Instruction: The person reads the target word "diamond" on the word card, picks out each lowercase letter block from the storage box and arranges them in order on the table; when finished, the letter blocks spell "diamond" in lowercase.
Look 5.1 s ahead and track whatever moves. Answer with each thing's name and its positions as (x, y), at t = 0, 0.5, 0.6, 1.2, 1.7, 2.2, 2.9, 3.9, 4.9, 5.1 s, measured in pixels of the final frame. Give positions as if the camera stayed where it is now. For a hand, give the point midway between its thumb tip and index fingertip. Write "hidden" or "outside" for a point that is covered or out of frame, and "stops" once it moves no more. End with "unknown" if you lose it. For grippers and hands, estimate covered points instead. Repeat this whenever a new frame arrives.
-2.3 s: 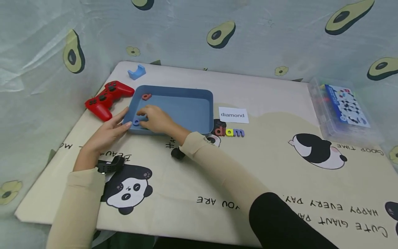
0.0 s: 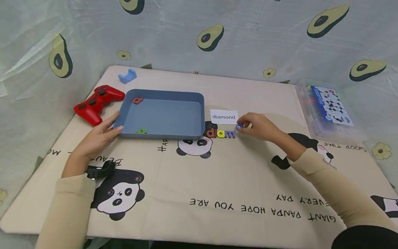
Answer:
blue letter o block: (240, 127) (239, 134) stops
green letter n block: (142, 131) (142, 131) (142, 131) (142, 131) (142, 131) (142, 131) (142, 131) (143, 130) (148, 121) (154, 120)
right hand: (237, 128) (236, 136) (236, 136) (235, 137) (232, 130) (192, 124) (146, 127) (139, 132) (138, 125) (140, 122)

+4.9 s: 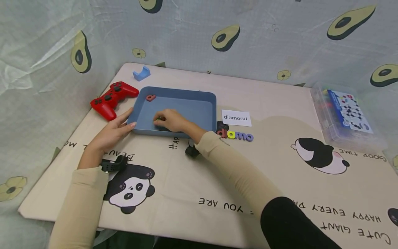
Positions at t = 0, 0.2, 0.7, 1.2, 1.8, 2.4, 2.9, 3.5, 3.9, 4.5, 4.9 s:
green letter n block: (160, 119) (167, 118) (185, 116) (232, 123) (263, 133) (259, 136) (258, 136) stops
right hand: (151, 123) (153, 120) (177, 120) (222, 125) (254, 135) (252, 139) (251, 140) (251, 138) (236, 120) (180, 101) (162, 101)

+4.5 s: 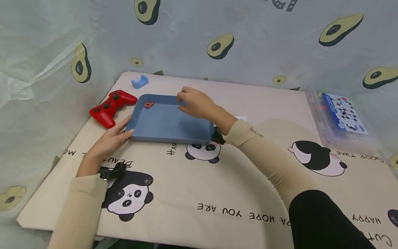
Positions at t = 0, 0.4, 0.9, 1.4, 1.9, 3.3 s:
red letter d block: (149, 105) (149, 105) (148, 105) (155, 110) (162, 114) (210, 123)
right hand: (176, 106) (159, 107) (147, 112) (145, 112) (160, 120) (208, 126)

